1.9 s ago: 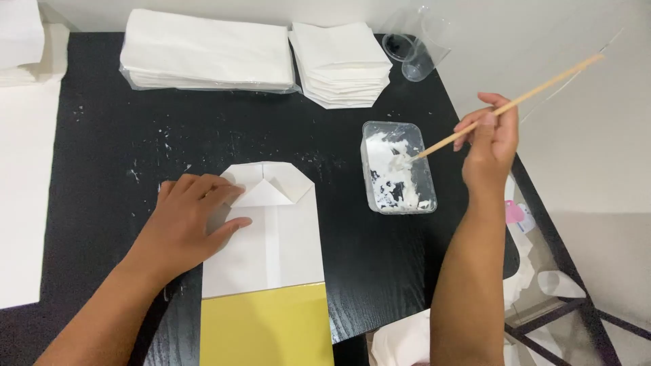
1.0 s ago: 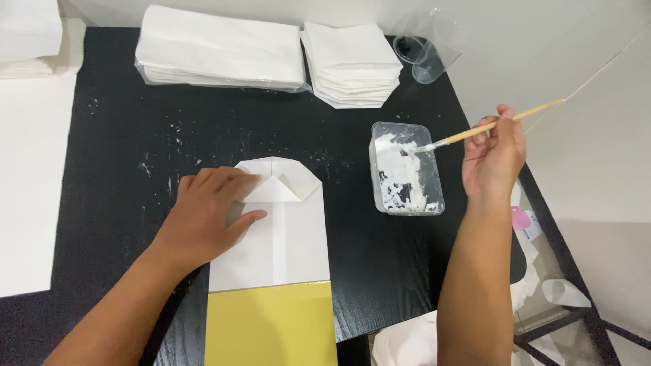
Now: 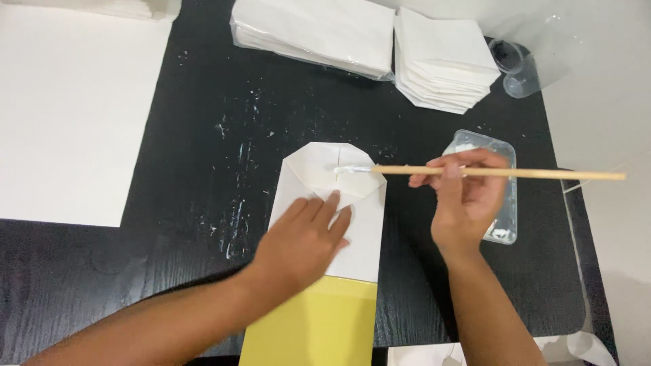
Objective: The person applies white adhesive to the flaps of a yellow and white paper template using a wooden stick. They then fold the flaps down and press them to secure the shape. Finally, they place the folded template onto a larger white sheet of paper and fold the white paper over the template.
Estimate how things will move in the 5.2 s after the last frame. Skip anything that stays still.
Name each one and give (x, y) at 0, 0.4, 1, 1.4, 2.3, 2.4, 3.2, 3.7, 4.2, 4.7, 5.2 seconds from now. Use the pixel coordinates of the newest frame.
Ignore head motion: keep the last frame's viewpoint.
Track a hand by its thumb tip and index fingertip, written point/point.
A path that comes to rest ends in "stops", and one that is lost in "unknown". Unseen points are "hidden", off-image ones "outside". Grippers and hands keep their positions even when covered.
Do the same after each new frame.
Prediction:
long wooden glue brush: (476, 172) (450, 180) (447, 184) (459, 189) (456, 196) (465, 195) (470, 201) (477, 196) (469, 190) (480, 191) (499, 184)
left hand: (347, 240)/(349, 211) (353, 254)/(350, 213) (355, 261)/(348, 220) (354, 262)/(348, 222) (356, 264)/(349, 224) (356, 262)/(349, 224) (304, 178)/(333, 191) (304, 178)/(330, 191) (301, 176)/(330, 193) (306, 180)/(327, 189) (308, 195)/(324, 190)
right hand: (454, 165)/(464, 155) (419, 173)/(432, 167) (416, 175)/(426, 172) (425, 179)/(438, 173) (413, 187)/(425, 181) (421, 186)/(431, 181) (425, 192)/(432, 183) (437, 193)/(444, 181) (438, 186)/(445, 175) (444, 189)/(449, 174) (463, 175)/(475, 166)

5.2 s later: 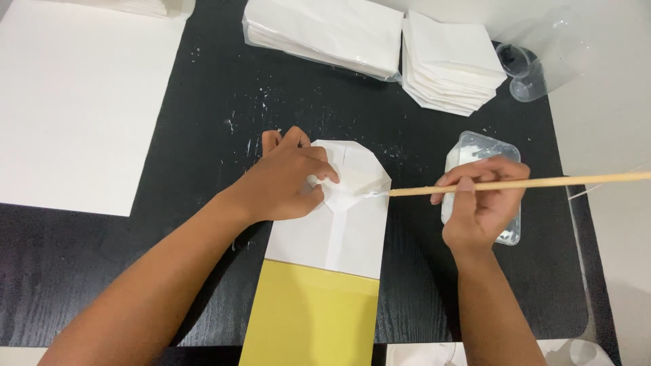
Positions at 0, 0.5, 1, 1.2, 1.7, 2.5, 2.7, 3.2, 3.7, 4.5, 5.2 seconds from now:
long wooden glue brush: (505, 185) (504, 184) (488, 179) (477, 178) (491, 197) (475, 187) (473, 176) (475, 174) (640, 158) (518, 153) (518, 153)
yellow and white paper template: (323, 258) (324, 259) (324, 259) (324, 259) (324, 260) (324, 259) (324, 260) (324, 260) (324, 259) (321, 257) (325, 244)
left hand: (314, 192)/(329, 188) (314, 191)/(329, 188) (312, 192)/(329, 188) (311, 194)/(329, 189) (303, 174)/(334, 164) (303, 172)/(336, 166) (303, 173)/(336, 170) (303, 173)/(336, 171) (305, 195)/(341, 172) (319, 198)/(328, 178) (314, 171)/(314, 157)
right hand: (468, 176)/(481, 167) (460, 175)/(473, 167) (450, 176)/(464, 163) (435, 176)/(448, 165) (449, 184)/(459, 175) (441, 187)/(448, 176) (446, 173)/(458, 160) (440, 173)/(451, 159) (627, 152)/outside (585, 147)/(585, 134) (414, 230)/(431, 155)

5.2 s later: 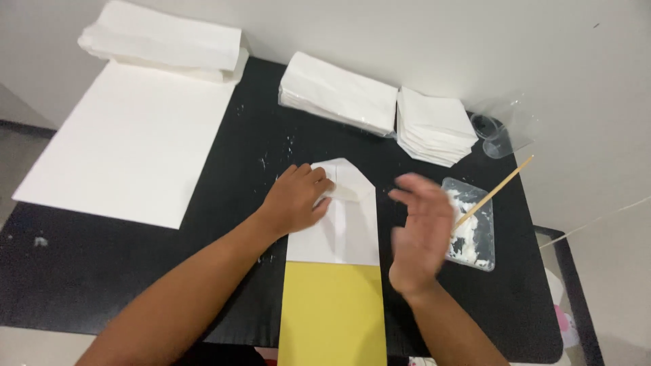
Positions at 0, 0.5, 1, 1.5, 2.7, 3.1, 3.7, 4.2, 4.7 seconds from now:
left hand: (328, 201)/(328, 190) (323, 204)/(325, 188) (321, 203)/(325, 183) (323, 204)/(328, 190) (325, 194)/(335, 187) (320, 203)/(320, 200) (331, 209)/(327, 193) (314, 200)/(310, 198) (319, 191)/(310, 185)
right hand: (407, 232)/(418, 184) (220, 357)/(222, 358) (412, 359)/outside (350, 217)/(345, 193) (348, 197)/(344, 187) (358, 210)/(351, 201) (365, 214)/(344, 187) (359, 215)/(337, 191) (342, 283)/(333, 241)

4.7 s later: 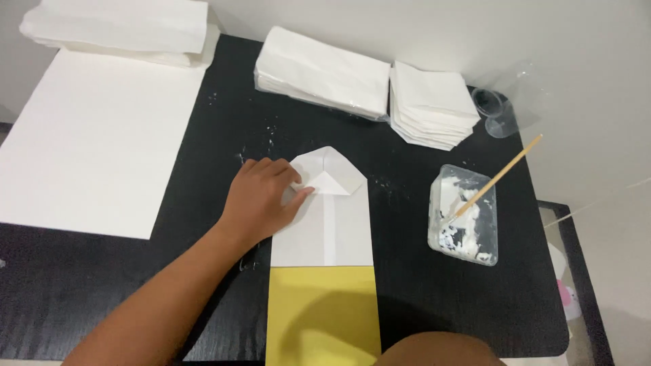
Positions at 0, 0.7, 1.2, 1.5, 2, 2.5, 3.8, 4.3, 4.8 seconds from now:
long wooden glue brush: (491, 182) (491, 182) (491, 182) (491, 182) (491, 182) (491, 182) (493, 187) (565, 184) (553, 181)
left hand: (307, 191)/(298, 185) (309, 199)/(311, 179) (318, 202)/(317, 194) (315, 203)/(312, 192) (318, 205)/(314, 192) (328, 210)/(324, 188) (319, 208)/(313, 185) stops
right hand: (326, 310)/(317, 259) (332, 220)/(321, 207) (352, 203)/(344, 193) (340, 201)/(330, 186) (343, 200)/(334, 185) (349, 205)/(341, 196) (497, 179)/(498, 182) (545, 187)/(547, 184) (536, 183)/(540, 186)

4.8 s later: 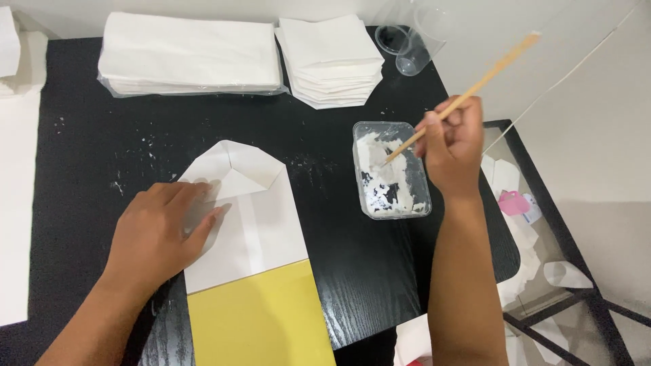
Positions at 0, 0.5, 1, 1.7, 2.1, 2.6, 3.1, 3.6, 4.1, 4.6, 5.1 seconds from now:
long wooden glue brush: (455, 104) (461, 102) (477, 114) (474, 115) (433, 127) (383, 153) (298, 154) (302, 151) (304, 148) (301, 140) (306, 134)
left hand: (216, 215)/(206, 189) (218, 216)/(209, 187) (216, 214)/(197, 172) (241, 220)/(234, 178) (264, 223)/(246, 170) (269, 211)/(248, 163) (264, 210)/(248, 168) stops
right hand: (434, 112)/(440, 114) (437, 108)/(445, 113) (483, 102)/(481, 96) (477, 109)/(489, 95) (414, 122)/(435, 117) (350, 144)/(371, 142) (258, 159)/(274, 152) (264, 151)/(278, 149) (264, 151)/(278, 147) (263, 140)/(276, 140) (271, 135)/(285, 136)

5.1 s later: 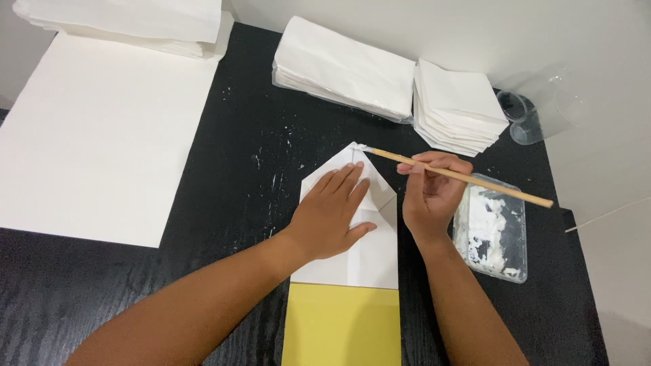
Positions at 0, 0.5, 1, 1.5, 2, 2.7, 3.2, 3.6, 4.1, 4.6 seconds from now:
long wooden glue brush: (448, 173) (449, 176) (455, 174) (451, 187) (455, 187) (456, 193) (449, 193) (455, 191) (450, 185) (630, 174)
right hand: (417, 163)/(432, 168) (418, 164)/(433, 169) (425, 163)/(439, 167) (416, 174)/(430, 177) (421, 175)/(435, 179) (420, 179)/(431, 185) (418, 180)/(428, 183) (423, 178)/(436, 180) (419, 174)/(430, 171) (597, 172)/(634, 143)

